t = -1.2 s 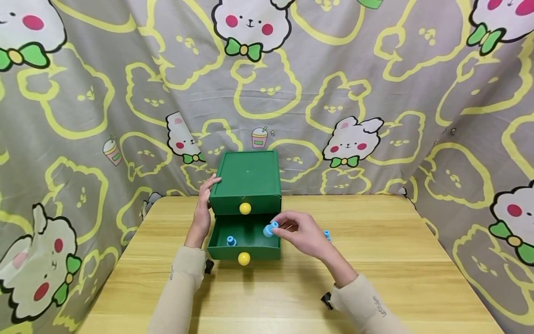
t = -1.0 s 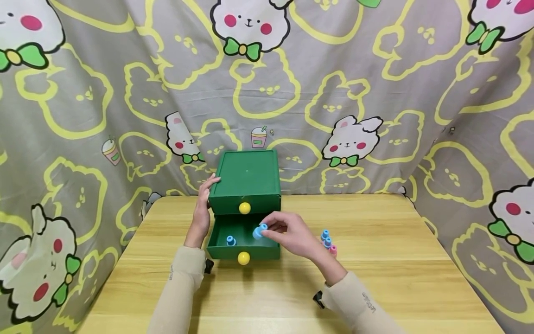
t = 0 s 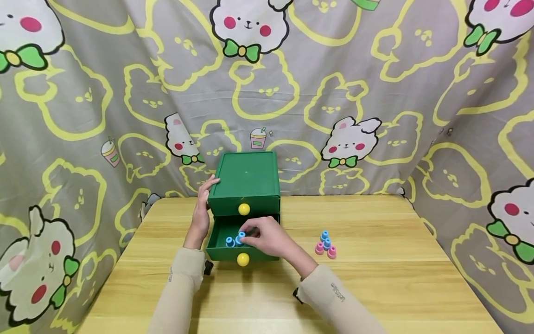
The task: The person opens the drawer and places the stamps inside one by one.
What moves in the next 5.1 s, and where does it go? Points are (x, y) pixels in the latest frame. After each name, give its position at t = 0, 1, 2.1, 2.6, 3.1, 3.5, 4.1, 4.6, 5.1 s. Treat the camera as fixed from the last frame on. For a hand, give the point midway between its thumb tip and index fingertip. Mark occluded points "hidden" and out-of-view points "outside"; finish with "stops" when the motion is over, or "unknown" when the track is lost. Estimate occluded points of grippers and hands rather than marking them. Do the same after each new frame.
right hand: (239, 241) (241, 241) (241, 239) (241, 239) (242, 236) (251, 231) (284, 221) (309, 220) (318, 223)

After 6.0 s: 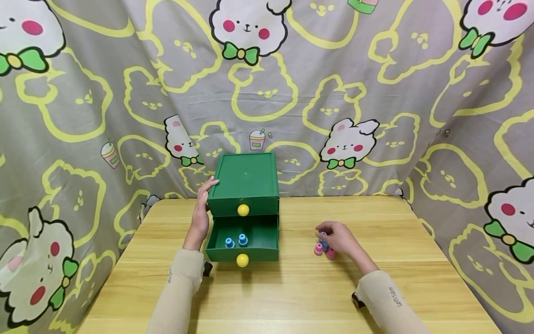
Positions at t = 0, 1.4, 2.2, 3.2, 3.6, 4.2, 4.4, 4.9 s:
blue stamp: (323, 236) (321, 227) (314, 220) (301, 219) (289, 223) (269, 229) (265, 229) (261, 231)
right hand: (318, 234) (322, 227) (315, 221) (301, 219) (288, 222) (267, 226) (264, 228) (259, 232)

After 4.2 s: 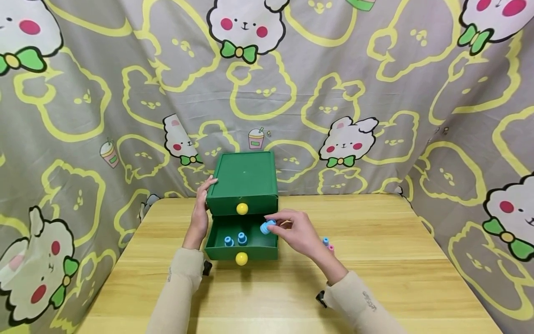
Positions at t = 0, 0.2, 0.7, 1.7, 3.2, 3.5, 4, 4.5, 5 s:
blue stamp: (268, 227) (264, 227) (260, 230) (258, 232) (260, 235) stops
right hand: (266, 224) (262, 226) (258, 231) (255, 233) (256, 236) (257, 236) (261, 229) (316, 226) (326, 237)

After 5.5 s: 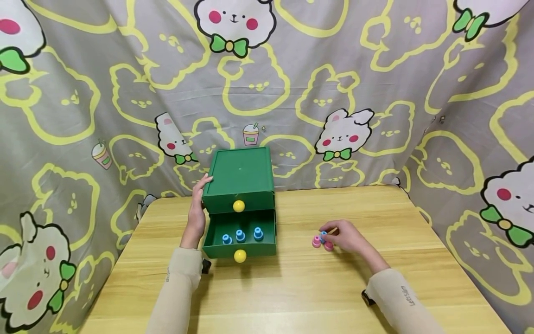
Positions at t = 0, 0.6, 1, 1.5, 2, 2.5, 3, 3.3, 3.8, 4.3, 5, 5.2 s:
blue stamp: (323, 237) (323, 232) (322, 226) (318, 223) (307, 222) (293, 223) (280, 223) (274, 225) (267, 226) (261, 227) stops
right hand: (322, 236) (325, 230) (325, 224) (319, 221) (308, 220) (295, 220) (282, 221) (276, 221) (269, 223) (263, 224) stops

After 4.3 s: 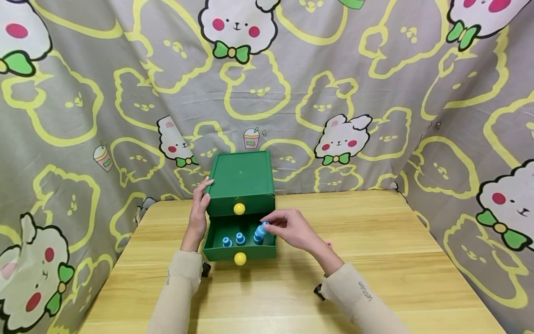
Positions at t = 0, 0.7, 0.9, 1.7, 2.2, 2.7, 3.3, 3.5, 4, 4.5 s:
blue stamp: (262, 229) (262, 230) (261, 230) (253, 226) (248, 229) (248, 230) stops
right hand: (263, 227) (262, 228) (261, 228) (251, 225) (246, 227) stops

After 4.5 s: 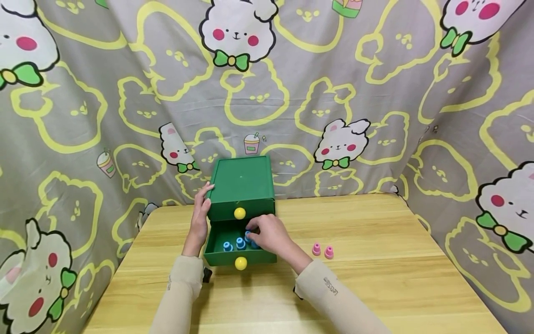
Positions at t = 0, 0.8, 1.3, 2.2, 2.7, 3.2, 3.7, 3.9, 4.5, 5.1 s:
right hand: (245, 234) (251, 232) (258, 234) (247, 271) (239, 271) (238, 268) (237, 265) (236, 262) (237, 257) (238, 250)

